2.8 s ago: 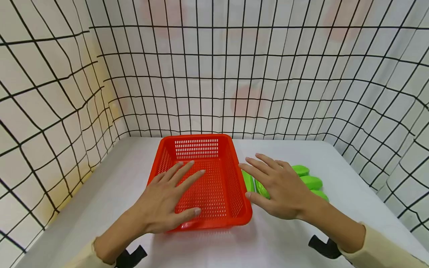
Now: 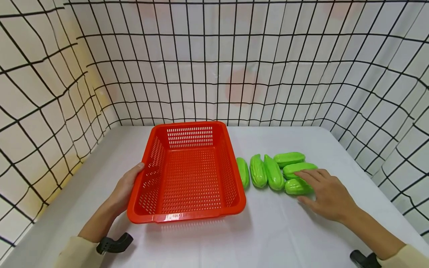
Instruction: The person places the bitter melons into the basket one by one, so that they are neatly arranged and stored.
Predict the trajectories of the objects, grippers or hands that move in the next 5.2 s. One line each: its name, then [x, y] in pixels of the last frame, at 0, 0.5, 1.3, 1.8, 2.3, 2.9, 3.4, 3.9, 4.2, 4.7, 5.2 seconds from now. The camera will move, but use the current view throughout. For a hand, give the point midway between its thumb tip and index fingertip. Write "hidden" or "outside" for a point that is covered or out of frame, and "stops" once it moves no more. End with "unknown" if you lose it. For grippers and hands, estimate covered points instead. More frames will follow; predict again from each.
green bitter melon: [300, 187] [298, 185] [284, 173] [257, 159] [229, 147] [203, 135] [191, 134] [188, 138] [188, 137] [185, 142] [184, 146]
right hand: [298, 185] [300, 185] [293, 175] [271, 163] [246, 151] [217, 137] [200, 135] [193, 138] [194, 138] [191, 143] [188, 145]

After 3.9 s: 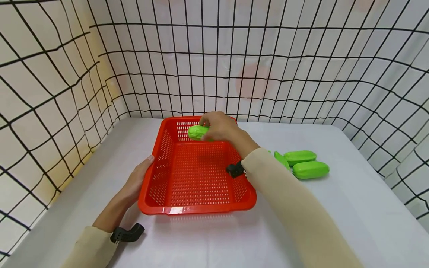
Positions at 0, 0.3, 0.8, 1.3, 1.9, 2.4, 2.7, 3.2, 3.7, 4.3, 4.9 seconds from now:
green bitter melon: [202, 133] [201, 132] [196, 137] [195, 141] [193, 142] [192, 142] [199, 142] stops
right hand: [203, 133] [204, 132] [200, 137] [197, 140] [197, 141] [194, 140] [192, 137] [194, 127] [221, 130] [254, 144] [294, 162]

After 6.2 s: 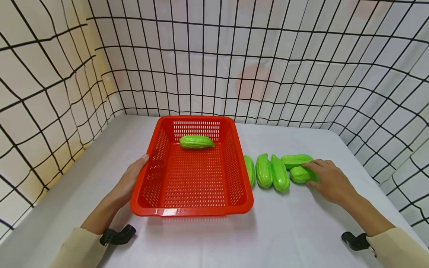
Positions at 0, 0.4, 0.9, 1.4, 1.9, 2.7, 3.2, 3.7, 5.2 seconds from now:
green bitter melon: [305, 175] [305, 173] [296, 158] [268, 144] [239, 139] [207, 130] [200, 135] [202, 143] [189, 152]
right hand: [307, 174] [309, 173] [300, 159] [271, 146] [243, 141] [212, 132] [205, 136] [204, 144] [194, 154]

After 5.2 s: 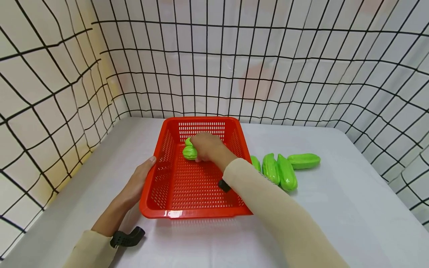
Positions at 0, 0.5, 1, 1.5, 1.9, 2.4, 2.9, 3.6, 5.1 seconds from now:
right hand: [199, 155] [199, 155] [200, 153] [202, 144] [208, 143] [227, 156] [268, 151] [302, 153] [308, 161]

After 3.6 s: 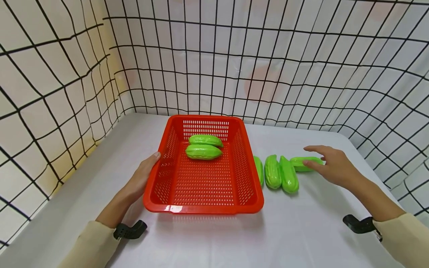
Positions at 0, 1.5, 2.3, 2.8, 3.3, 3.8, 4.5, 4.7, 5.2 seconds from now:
green bitter melon: [306, 164] [306, 163] [300, 152] [285, 145] [260, 141] [240, 136] [210, 137] [205, 140] [197, 153]
right hand: [305, 156] [310, 164] [305, 152] [290, 146] [266, 143] [247, 137] [217, 139] [212, 142] [205, 154]

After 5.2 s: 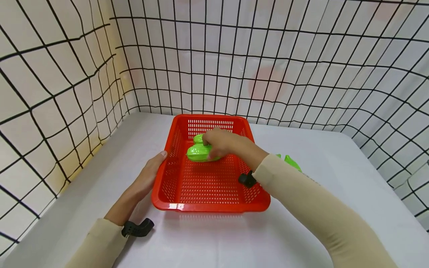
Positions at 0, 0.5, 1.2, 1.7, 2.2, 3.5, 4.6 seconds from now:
green bitter melon: [203, 153] [206, 162] stops
green bitter melon: [292, 163] [292, 163] [292, 163] [292, 163] [292, 163] [292, 163] [298, 174]
right hand: [210, 153] [211, 161] [211, 160] [212, 158] [218, 154] [273, 158] [301, 170]

